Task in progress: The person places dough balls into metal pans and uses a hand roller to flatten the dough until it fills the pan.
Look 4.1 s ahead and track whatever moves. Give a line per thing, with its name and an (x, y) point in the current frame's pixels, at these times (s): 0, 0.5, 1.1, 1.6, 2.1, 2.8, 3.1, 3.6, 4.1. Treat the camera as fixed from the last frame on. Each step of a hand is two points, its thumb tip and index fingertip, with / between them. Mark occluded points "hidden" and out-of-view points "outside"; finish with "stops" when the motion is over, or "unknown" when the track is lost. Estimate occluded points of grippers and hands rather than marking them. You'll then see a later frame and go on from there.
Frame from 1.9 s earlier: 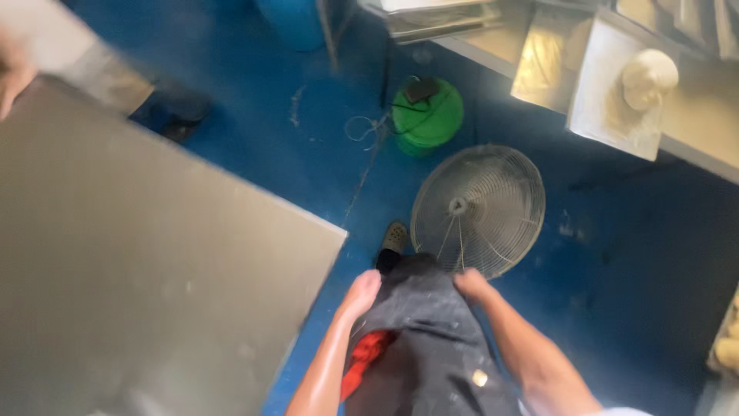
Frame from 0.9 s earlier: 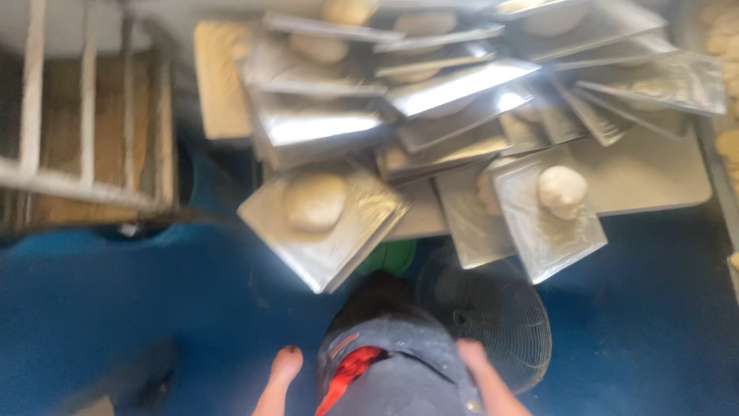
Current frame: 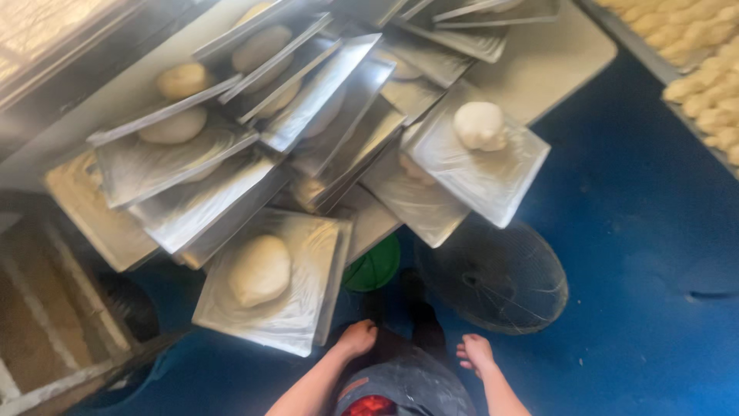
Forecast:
left hand: (376, 328)/(375, 327) (377, 355)/(376, 355) (379, 349)/(375, 349) (369, 328)/(367, 326) (365, 332)/(361, 331) (398, 289)/(392, 284) (354, 284)/(337, 290) (560, 296)/(553, 296) (615, 324)/(608, 327)
right hand: (460, 331)/(459, 330) (424, 346)/(416, 349) (386, 382)/(385, 381) (388, 358)/(385, 356) (392, 361)/(390, 362) (445, 335)/(440, 334) (485, 320)/(478, 318) (580, 393)/(571, 390) outside

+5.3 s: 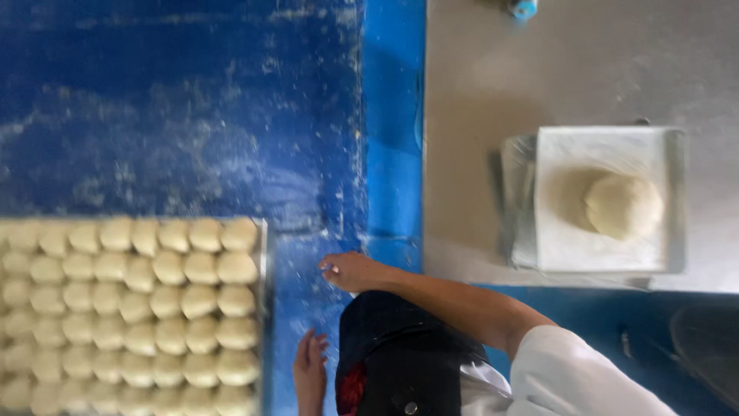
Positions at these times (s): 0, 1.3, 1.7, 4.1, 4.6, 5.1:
steel hand roller with blue end: (523, 8) (526, 38) outside outside outside outside
left hand: (313, 338)/(313, 327) outside outside unknown
right hand: (326, 272)/(324, 265) (494, 66)/(512, 66) outside outside outside outside

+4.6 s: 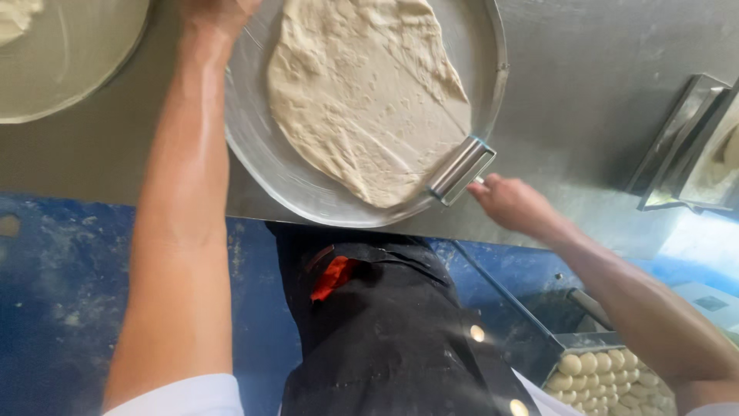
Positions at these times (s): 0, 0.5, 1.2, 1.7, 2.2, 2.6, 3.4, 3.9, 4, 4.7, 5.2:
steel hand roller with blue end: (464, 171) (427, 189) (447, 79) (425, 77) (426, 95) (437, 121) (476, 125) (495, 80) (469, 102) (442, 186) (451, 176)
round metal pan with dough: hidden (394, 68) (416, 39) (421, 59) (427, 60) (427, 63) (449, 70) (455, 56) (451, 47) (460, 82) (466, 66)
right hand: (468, 194)/(482, 186) (435, 210)/(443, 227) (436, 107)/(433, 123) (413, 101)/(411, 127) (411, 115)/(418, 125) (427, 133)/(435, 142) (476, 143)/(469, 183) (493, 99)/(471, 135) (460, 121)/(451, 150) (446, 198)/(447, 225) (459, 171)/(452, 201)

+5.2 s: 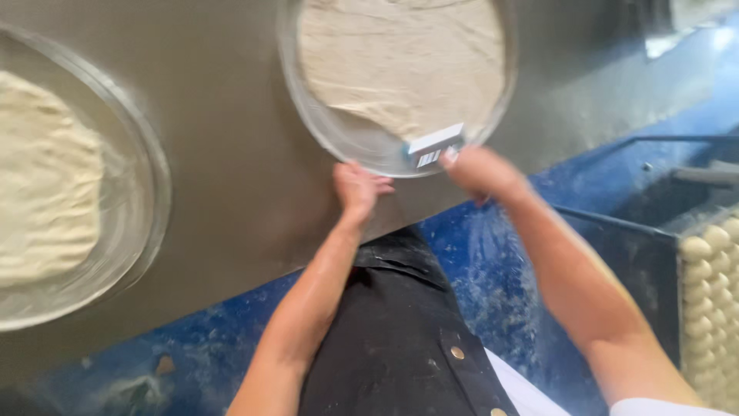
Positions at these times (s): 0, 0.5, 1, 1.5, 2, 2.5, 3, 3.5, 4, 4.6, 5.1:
steel hand roller with blue end: (436, 148) (438, 172) (431, 170) (453, 156) (434, 100) (404, 98) (439, 88) (443, 145) (346, 62) (304, 75) (288, 70)
round metal pan with dough: (398, 58) (418, 84) (414, 74) (412, 92) (416, 85) (420, 86) (393, 84) (395, 102) (383, 105) (373, 111) (357, 123)
left hand: (351, 152)/(361, 164) (325, 121)/(302, 93) (345, 143)/(311, 109) (356, 160)/(321, 136) (365, 161)/(326, 143) (368, 178)/(323, 153) (302, 157)/(267, 121) (303, 151)/(270, 115) (276, 135)/(264, 88) (309, 196)/(284, 172) (270, 159)/(251, 137)
right hand: (439, 140)/(451, 167) (446, 180)/(464, 206) (446, 185)/(460, 195) (428, 166)/(443, 188) (405, 105)/(417, 111) (402, 112)/(414, 119) (446, 107)/(456, 110) (446, 153)/(456, 142) (357, 84)/(360, 83) (324, 86)/(354, 98) (301, 77)/(331, 90)

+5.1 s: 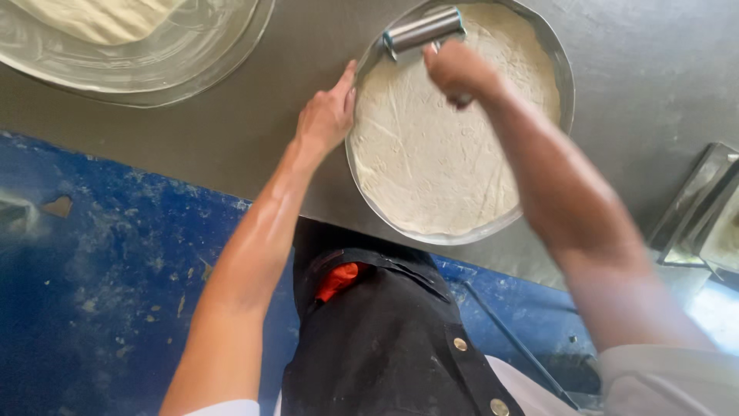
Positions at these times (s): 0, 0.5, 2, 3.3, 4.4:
steel hand roller with blue end: (424, 34) (482, 217) (456, 35) (489, 194) (470, 221)
round metal pan with dough: (460, 120) (465, 109) (451, 117) (567, 76) hidden
round metal pan with dough: (110, 21) (110, 21) (110, 21) outside outside
left hand: (352, 93)/(352, 61) (354, 140)/(344, 102) (322, 130)/(316, 88) (262, 4)/outside outside
right hand: (430, 48)/(441, 79) (484, 226)/(496, 235) (474, 47)/(486, 63) (487, 215)/(475, 231) (465, 247)/(446, 253)

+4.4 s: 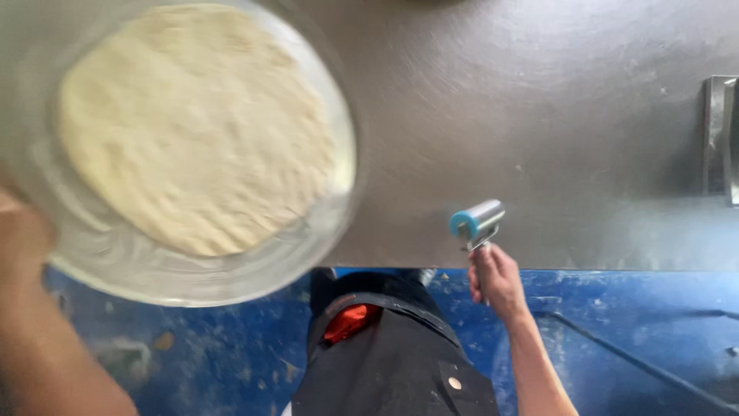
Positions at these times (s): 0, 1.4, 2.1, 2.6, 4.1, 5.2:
steel hand roller with blue end: (478, 224) (477, 255) (507, 232) (531, 204) (507, 199) (504, 231)
round metal pan with dough: (191, 139) (454, 194) (470, 178) (468, 169) (491, 171) (469, 152)
left hand: (11, 180)/(10, 174) (358, 150)/(357, 151) (379, 149)/(376, 156) (395, 167)/(390, 181) (419, 174)/(411, 176) (439, 219)/(442, 227)
right hand: (483, 247)/(471, 261) (477, 268)/(487, 270) (509, 249)/(516, 266) (530, 227)/(527, 233) (507, 209)/(504, 222) (514, 236)/(525, 264)

